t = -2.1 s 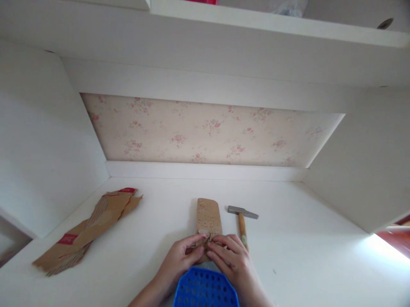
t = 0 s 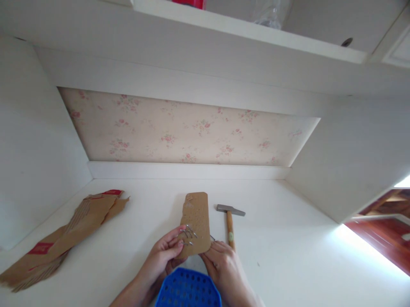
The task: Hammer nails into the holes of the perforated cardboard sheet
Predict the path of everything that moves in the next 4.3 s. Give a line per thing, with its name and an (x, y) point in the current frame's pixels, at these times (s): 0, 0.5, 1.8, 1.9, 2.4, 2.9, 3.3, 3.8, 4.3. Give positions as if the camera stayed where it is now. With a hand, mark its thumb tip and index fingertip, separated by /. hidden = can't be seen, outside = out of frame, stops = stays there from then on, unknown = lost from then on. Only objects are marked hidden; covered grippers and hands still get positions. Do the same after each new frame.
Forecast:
perforated brown cardboard sheet: (195, 225) hidden (182, 213) (182, 213) (182, 214) (184, 215) (188, 219) (197, 227) (195, 230)
bunch of steel nails: (189, 234) hidden (171, 224) (171, 223) (172, 223) (173, 224) (179, 225) (184, 235) (184, 234)
right hand: (201, 252)/(196, 260) (209, 246)/(203, 252) (210, 240)/(210, 243) (213, 237)/(214, 241) (206, 243)/(208, 231) (207, 239)/(201, 237) (209, 237)/(205, 233) (199, 244)/(192, 238) (202, 239)/(194, 244)

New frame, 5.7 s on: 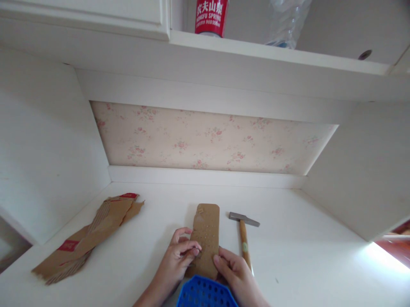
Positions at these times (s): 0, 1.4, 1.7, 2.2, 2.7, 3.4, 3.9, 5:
perforated brown cardboard sheet: (206, 238) (212, 233) (212, 233) (210, 233) (212, 233) (214, 231) (215, 232) (220, 240)
bunch of steel nails: (197, 248) (202, 239) (201, 239) (199, 243) (199, 243) (203, 237) (203, 239) (206, 247)
left hand: (199, 247)/(202, 252) (196, 253)/(201, 246) (200, 248)/(204, 249) (200, 248)/(204, 246) (200, 248)/(204, 248) (200, 249)/(202, 243) (199, 247)/(198, 237) (204, 258)/(203, 238)
right hand: (214, 255)/(204, 257) (220, 246)/(213, 245) (219, 246)/(212, 245) (216, 249)/(209, 245) (218, 251)/(210, 251) (221, 246)/(213, 241) (227, 242)/(212, 242) (210, 261)/(206, 249)

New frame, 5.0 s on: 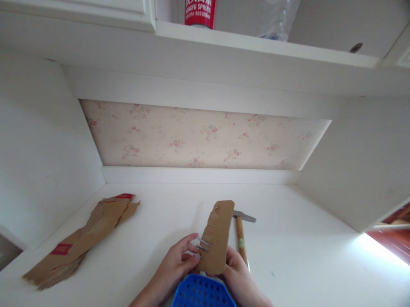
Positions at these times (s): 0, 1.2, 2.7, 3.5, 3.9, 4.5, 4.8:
perforated brown cardboard sheet: (217, 237) (217, 237) (202, 223) (204, 221) (206, 222) (214, 231) (217, 236)
bunch of steel nails: (203, 245) (202, 253) (192, 241) (195, 236) (196, 237) (203, 245) (203, 248)
left hand: (200, 256)/(200, 235) (201, 253)/(204, 250) (197, 247)/(198, 239) (196, 242)/(195, 236) (196, 243)/(195, 237) (200, 250)/(202, 245) (202, 252)/(206, 247)
right hand: (206, 259)/(203, 247) (203, 267)/(199, 250) (217, 238)/(212, 245) (228, 238)/(223, 243) (227, 241)/(222, 246) (219, 241)/(209, 240) (210, 253)/(203, 254)

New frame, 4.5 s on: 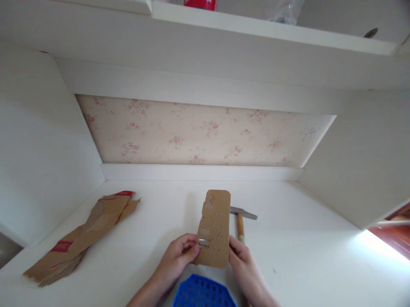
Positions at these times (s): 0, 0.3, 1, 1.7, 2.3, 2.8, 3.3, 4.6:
perforated brown cardboard sheet: (215, 229) (217, 233) (212, 227) (211, 227) (211, 228) (212, 232) (214, 238) (216, 241)
left hand: (200, 247)/(202, 242) (202, 250)/(206, 244) (201, 243)/(202, 233) (201, 244)/(202, 238) (202, 245)/(203, 250) (201, 245)/(204, 248) (205, 253)/(207, 253) (204, 252)/(205, 253)
right hand: (220, 238)/(209, 237) (210, 251)/(203, 252) (216, 249)/(208, 239) (211, 246)/(204, 246) (209, 251)/(201, 256) (213, 249)/(202, 242) (205, 259)/(199, 255) (208, 256)/(203, 265)

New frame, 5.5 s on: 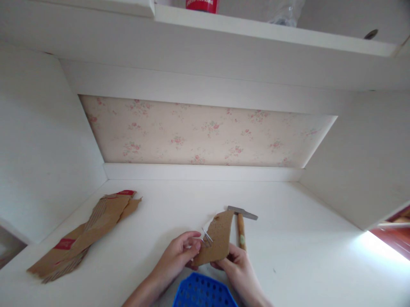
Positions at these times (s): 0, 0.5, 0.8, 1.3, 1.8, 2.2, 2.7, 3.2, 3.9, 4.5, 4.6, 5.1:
perforated brown cardboard sheet: (215, 239) (211, 235) (211, 234) (208, 232) (194, 220) (198, 221) (202, 224) (214, 238) (215, 243) (208, 232) (208, 232) (178, 218)
bunch of steel nails: (205, 238) (198, 243) (197, 245) (196, 246) (220, 238) (224, 237) stops
left hand: (203, 244)/(203, 236) (201, 249)/(203, 232) (200, 248)/(204, 240) (201, 250)/(204, 242) (193, 238)/(193, 229) (195, 237)/(195, 228) (196, 241)/(198, 232) (202, 246)/(202, 230) (201, 246)/(202, 231) (196, 239)/(198, 227) (194, 236)/(195, 225) (178, 229)/(189, 223)
right hand: (210, 253)/(209, 258) (208, 258)/(203, 255) (207, 256)/(201, 256) (209, 254)/(201, 251) (226, 235)/(223, 240) (233, 237)/(226, 240) (229, 237)/(224, 240) (209, 255)/(202, 250) (207, 258)/(199, 252) (217, 250)/(215, 260) (218, 251)/(218, 259) (226, 246)/(222, 253)

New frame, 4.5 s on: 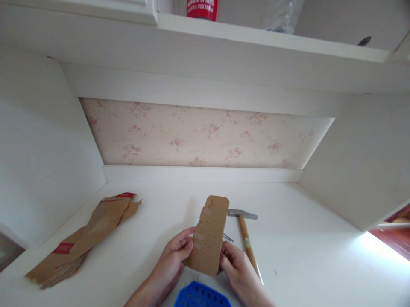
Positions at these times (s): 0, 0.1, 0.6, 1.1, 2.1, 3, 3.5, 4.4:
perforated brown cardboard sheet: (209, 235) (209, 234) (178, 220) (187, 224) (194, 232) (194, 234) (169, 229) outside
left hand: (197, 241)/(199, 229) (195, 238)/(196, 227) (179, 232)/(189, 225) (175, 227)/(194, 228) (193, 235)/(194, 233) (191, 236)/(193, 237) (168, 222)/(171, 217) outside/(210, 276)
right hand: (217, 253)/(216, 262) (219, 253)/(219, 262) (226, 248)/(223, 255) (229, 248)/(225, 254) (226, 248)/(223, 251) (227, 250)/(223, 254) (228, 249)/(224, 250) (229, 251)/(225, 250)

